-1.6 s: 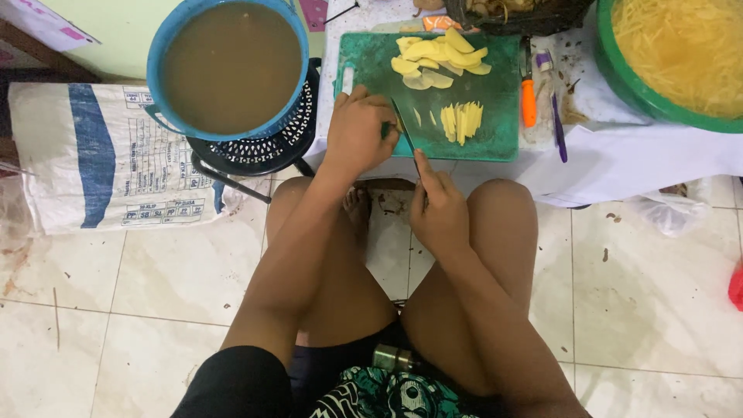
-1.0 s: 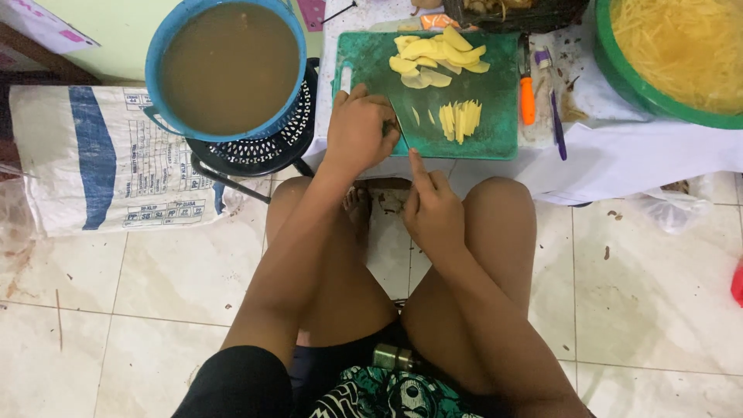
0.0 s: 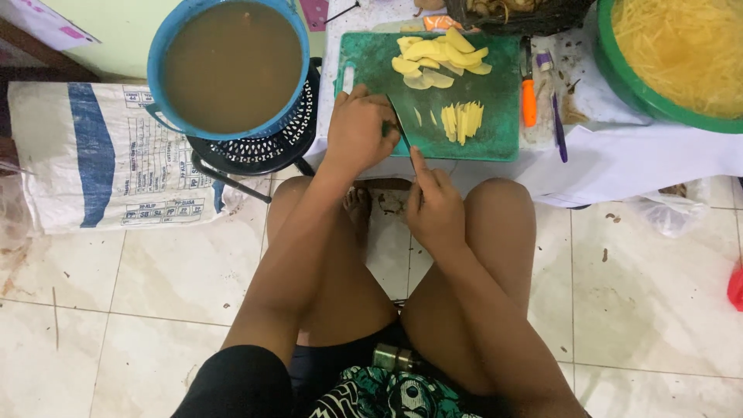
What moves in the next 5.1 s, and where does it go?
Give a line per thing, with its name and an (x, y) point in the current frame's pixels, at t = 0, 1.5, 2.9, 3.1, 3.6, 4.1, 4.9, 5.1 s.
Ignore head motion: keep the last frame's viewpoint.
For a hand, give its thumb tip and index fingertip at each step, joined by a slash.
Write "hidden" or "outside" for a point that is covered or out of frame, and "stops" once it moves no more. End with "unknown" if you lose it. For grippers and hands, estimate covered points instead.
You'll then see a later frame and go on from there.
black-handled kitchen knife: (410, 146) (414, 140) (405, 147) (410, 147) (443, 143) (443, 142) (437, 144) (440, 149)
left hand: (391, 131)/(391, 128) (392, 132)/(390, 131) (375, 115)/(378, 117) (362, 113)/(367, 108) (414, 142)/(435, 124) (427, 142)/(444, 125) (400, 112)/(414, 80) (405, 116)/(417, 86)
right hand: (421, 181)/(414, 146) (424, 175)/(418, 142) (419, 176)/(409, 143) (422, 181)/(419, 145) (447, 179)/(442, 142) (446, 184)/(440, 147) (444, 179)/(451, 148) (449, 181)/(455, 155)

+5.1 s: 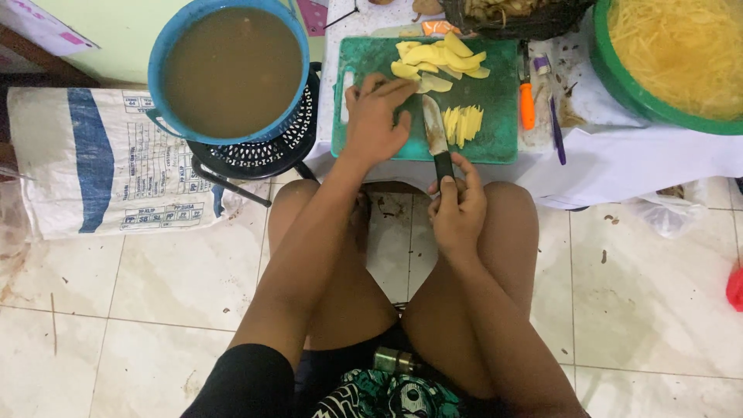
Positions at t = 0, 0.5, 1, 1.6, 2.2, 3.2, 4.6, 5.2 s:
black-handled kitchen knife: (439, 149) (429, 142) (436, 138) (415, 147) (408, 150) (409, 148) (407, 150) (444, 146)
thin translucent potato slice: (419, 87) (412, 82) (403, 112) (397, 122) (393, 123) (393, 123) hidden hidden
left hand: (404, 117)/(416, 87) (402, 107)/(409, 77) (393, 111)/(396, 109) (388, 126)/(390, 122) (386, 126)/(387, 122) (387, 126)/(387, 125) (374, 121)/(372, 119) (378, 110)/(377, 95)
right hand: (447, 181)/(454, 155) (436, 175)/(441, 146) (452, 171)/(451, 146) (425, 181)/(420, 148) (420, 187)/(410, 151) (421, 184)/(414, 149) (420, 188)/(414, 154) (447, 189)/(454, 143)

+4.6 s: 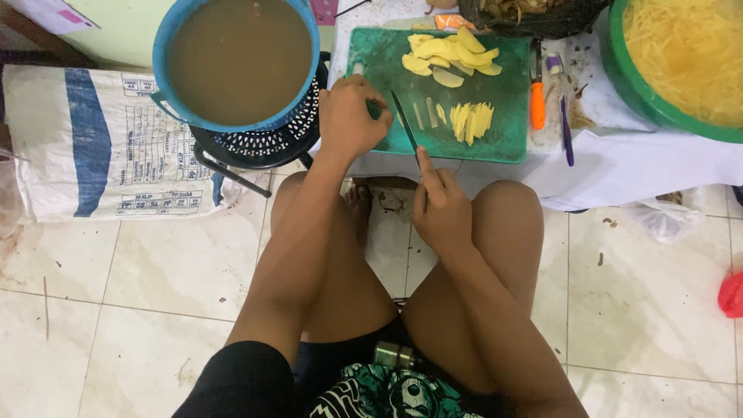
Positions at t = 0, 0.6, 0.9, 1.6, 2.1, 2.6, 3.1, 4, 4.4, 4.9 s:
black-handled kitchen knife: (414, 145) (452, 143) (456, 140) (454, 133) (439, 134) (432, 139) (431, 139) (429, 136) (428, 143) (423, 139)
pale oval potato slice: (447, 78) (447, 78) (447, 78) (446, 72) (406, 83) (417, 122) (420, 123) (419, 121) (417, 125) hidden
left hand: (382, 114)/(380, 113) (386, 104)/(386, 88) (409, 95)/(415, 81) (426, 97)/(446, 64) (398, 87)/(398, 85) (409, 127)/(409, 116) (410, 132)/(412, 131) stops
right hand: (426, 185)/(422, 150) (453, 186)/(463, 141) (458, 177)/(467, 145) (452, 168)/(466, 133) (444, 177)/(451, 140) (440, 175)/(439, 142) (440, 175)/(436, 140) (436, 172)/(434, 135) (437, 178)/(432, 144) (431, 174)/(427, 138)

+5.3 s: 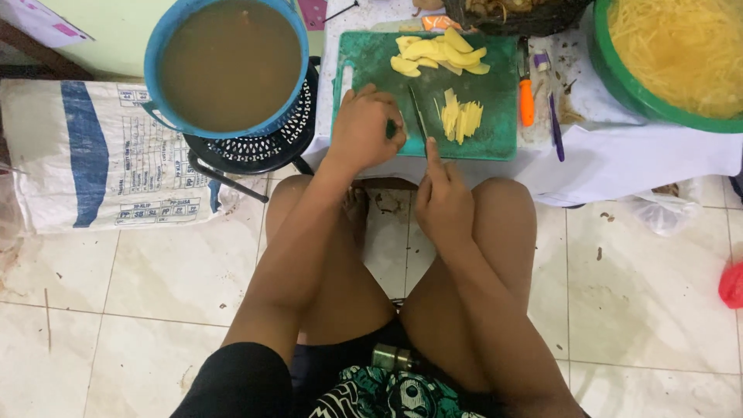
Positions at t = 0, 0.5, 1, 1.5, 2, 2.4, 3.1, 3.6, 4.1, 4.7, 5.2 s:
black-handled kitchen knife: (426, 138) (411, 144) (420, 138) (411, 147) (424, 142) (413, 147) (435, 132) (424, 126) (436, 130) (417, 142) (415, 140)
yellow potato slice: (404, 65) (404, 65) (404, 65) (404, 65) (404, 65) (405, 67) (406, 69) (408, 72) (394, 89) (395, 122) (402, 120)
left hand: (397, 135)/(396, 132) (397, 135)/(396, 131) (396, 134)/(395, 130) (387, 130)/(387, 127) (393, 128)/(393, 128) (373, 99)/(369, 95) (393, 86)/(401, 64) (395, 86)/(405, 69) (382, 92)/(390, 85) (387, 132)/(392, 131) (397, 129)/(396, 129)
right hand: (432, 174)/(430, 138) (422, 180)/(415, 144) (426, 172)/(425, 136) (423, 183)/(416, 148) (433, 175)/(430, 141) (422, 185)/(421, 150) (441, 163)/(446, 134) (432, 153)/(436, 124) (444, 161)/(449, 130) (428, 170)/(424, 137) (423, 175)/(420, 138)

